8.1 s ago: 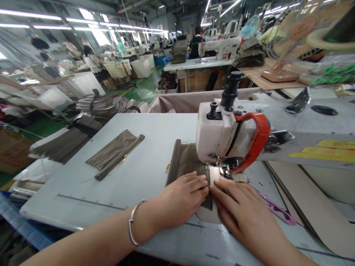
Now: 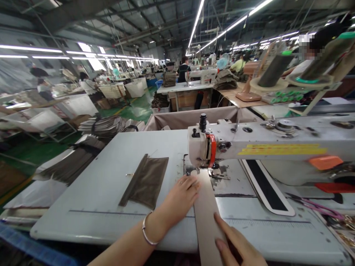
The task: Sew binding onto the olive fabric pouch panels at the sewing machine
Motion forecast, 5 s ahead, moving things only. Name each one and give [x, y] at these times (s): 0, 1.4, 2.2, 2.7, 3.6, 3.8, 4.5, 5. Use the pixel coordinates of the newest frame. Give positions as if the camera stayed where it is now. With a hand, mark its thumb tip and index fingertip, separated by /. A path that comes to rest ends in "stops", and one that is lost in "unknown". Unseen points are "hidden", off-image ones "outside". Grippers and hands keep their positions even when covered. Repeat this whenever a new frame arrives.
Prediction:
olive fabric pouch panel: [146, 181] [152, 191] [176, 216] [185, 213] [187, 210] [188, 208] [187, 199] [185, 185]
beige rounded strip: [208, 218] [207, 215] [207, 222] [214, 229] [217, 228] [217, 227] [211, 207] [210, 196]
left hand: [199, 195]/[203, 185] [164, 163]/[164, 163] [184, 174]/[185, 178] [196, 174]/[197, 175] [198, 183]/[201, 178] [198, 181]/[201, 176] [201, 248]/[205, 241] [199, 220]/[205, 216]
right hand: [220, 243]/[216, 217] [214, 190]/[201, 181] [210, 192]/[201, 182] [209, 191]/[201, 178] [211, 192]/[201, 181] [210, 191]/[201, 180] [220, 227]/[205, 210] [218, 219]/[205, 208]

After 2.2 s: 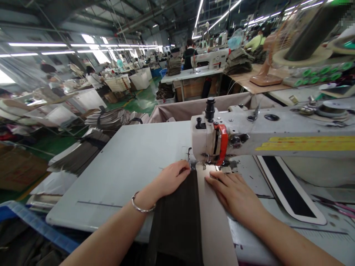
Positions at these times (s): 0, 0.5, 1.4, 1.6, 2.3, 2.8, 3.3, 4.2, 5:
olive fabric pouch panel: [177, 218] [188, 214] [191, 211] [192, 208] [191, 197] [189, 182] [187, 165] [185, 148] [183, 148]
beige rounded strip: [214, 218] [221, 226] [224, 225] [225, 225] [218, 203] [217, 192] [215, 177] [211, 170] [207, 170]
left hand: [188, 171]/[189, 174] [201, 170]/[203, 171] [204, 181]/[207, 175] [204, 178]/[207, 172] [206, 253]/[211, 245] [204, 222]/[212, 217] [203, 195]/[210, 192] [200, 173]/[206, 171] [198, 171]/[206, 171]
right hand: [217, 190]/[207, 179] [216, 189]/[208, 174] [218, 190]/[207, 178] [218, 189]/[207, 177] [228, 229]/[211, 211] [226, 222]/[211, 208] [221, 209]/[210, 197] [214, 186]/[208, 175] [228, 187]/[222, 180]

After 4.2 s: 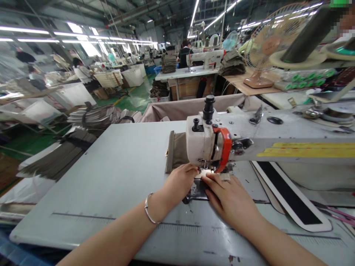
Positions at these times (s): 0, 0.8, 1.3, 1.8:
beige rounded strip with black stripe on one side: [290, 194] [290, 194] [287, 181] [212, 224]
right hand: [209, 192]/[203, 178] [224, 192]/[218, 184] [303, 192]/[295, 182] [229, 250]/[218, 221]

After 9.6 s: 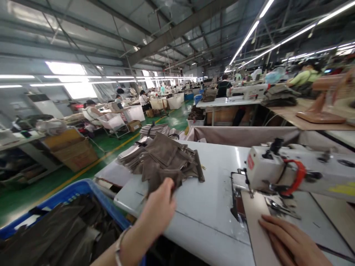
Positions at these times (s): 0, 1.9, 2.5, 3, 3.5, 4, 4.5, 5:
beige rounded strip with black stripe on one side: hidden [302, 247] [302, 247] [302, 247] [302, 247] [302, 247] [304, 255] [295, 239]
olive fabric pouch panel: [164, 180] outside [253, 261] [256, 262] [243, 237] [224, 243] [244, 252] [245, 247]
left hand: [170, 196]/[171, 190] [225, 189]/[221, 201] [228, 185]/[223, 195] [226, 184]/[221, 194] [242, 187]/[235, 190] [243, 204]/[244, 203] [250, 202]/[253, 202] [249, 196]/[253, 200]

